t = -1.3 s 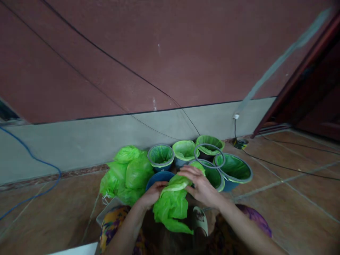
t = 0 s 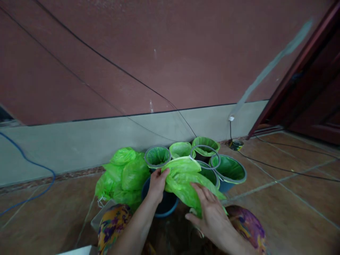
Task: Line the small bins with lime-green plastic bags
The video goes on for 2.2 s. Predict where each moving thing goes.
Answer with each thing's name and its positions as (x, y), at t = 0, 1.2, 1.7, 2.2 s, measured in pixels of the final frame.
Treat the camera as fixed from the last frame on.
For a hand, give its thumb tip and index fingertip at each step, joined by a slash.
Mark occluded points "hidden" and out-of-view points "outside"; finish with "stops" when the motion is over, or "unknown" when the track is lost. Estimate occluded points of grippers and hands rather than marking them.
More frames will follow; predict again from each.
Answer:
empty lime-green plastic bag: (189, 186) (192, 177) (204, 191) (180, 202)
left hand: (170, 170)/(169, 170) (145, 168)/(145, 166) (153, 177)/(153, 174) (149, 176)/(150, 173)
right hand: (195, 209)/(193, 185) (245, 197)/(245, 196) unknown

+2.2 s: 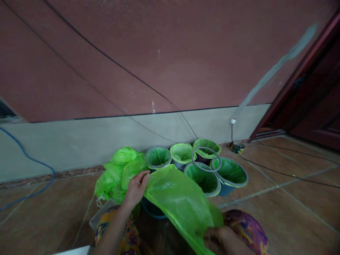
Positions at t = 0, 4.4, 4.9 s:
empty lime-green plastic bag: (181, 204) (137, 211) (129, 233)
left hand: (150, 176)/(151, 173) (115, 233)/(117, 230) outside

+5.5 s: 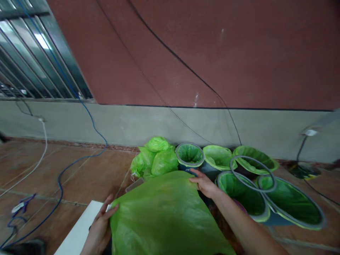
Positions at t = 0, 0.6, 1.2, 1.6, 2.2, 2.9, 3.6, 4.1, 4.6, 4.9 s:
empty lime-green plastic bag: (164, 216) (183, 185) (194, 187) (202, 222) (201, 224) (186, 221) (234, 236) (233, 235) (244, 225) (242, 219)
left hand: (120, 207)/(114, 194) (134, 167)/(135, 160) (130, 169)/(128, 172) (156, 182)/(156, 185) (182, 185)/(173, 169) (242, 246)/(233, 212) (216, 223)/(210, 202) (205, 207)/(202, 197) (191, 181)/(186, 173) (189, 175)/(184, 165)
right hand: (189, 179)/(189, 169) (221, 169)/(213, 156) (270, 177)/(263, 175) (252, 198)/(252, 204) unknown

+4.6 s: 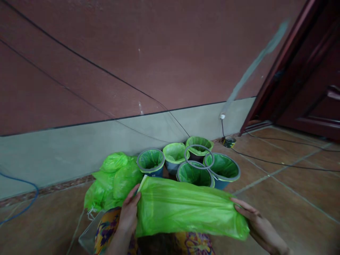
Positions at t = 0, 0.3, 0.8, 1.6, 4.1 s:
empty lime-green plastic bag: (189, 209) (184, 205) (181, 199) (189, 223) (157, 231)
left hand: (141, 192)/(139, 184) (135, 188)/(133, 178) (135, 196)/(140, 190) (149, 215)/(150, 208) (115, 222)/(113, 225)
right hand: (236, 204)/(229, 196) (230, 206)/(222, 194) (225, 208)/(219, 201) (224, 221)/(220, 217) (196, 218)/(197, 202)

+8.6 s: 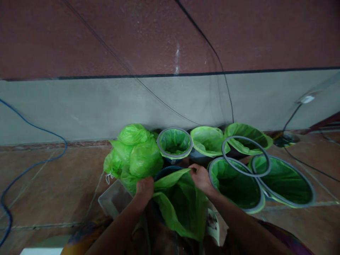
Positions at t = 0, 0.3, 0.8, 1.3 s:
empty lime-green plastic bag: (181, 203) (179, 209) (180, 212) (180, 213)
left hand: (149, 185)/(151, 185) (157, 191)/(160, 181) (170, 183)/(171, 185) (171, 185)/(175, 186)
right hand: (191, 172)/(187, 171) (190, 179)/(184, 178) (185, 184)/(180, 174) (184, 185)/(176, 177)

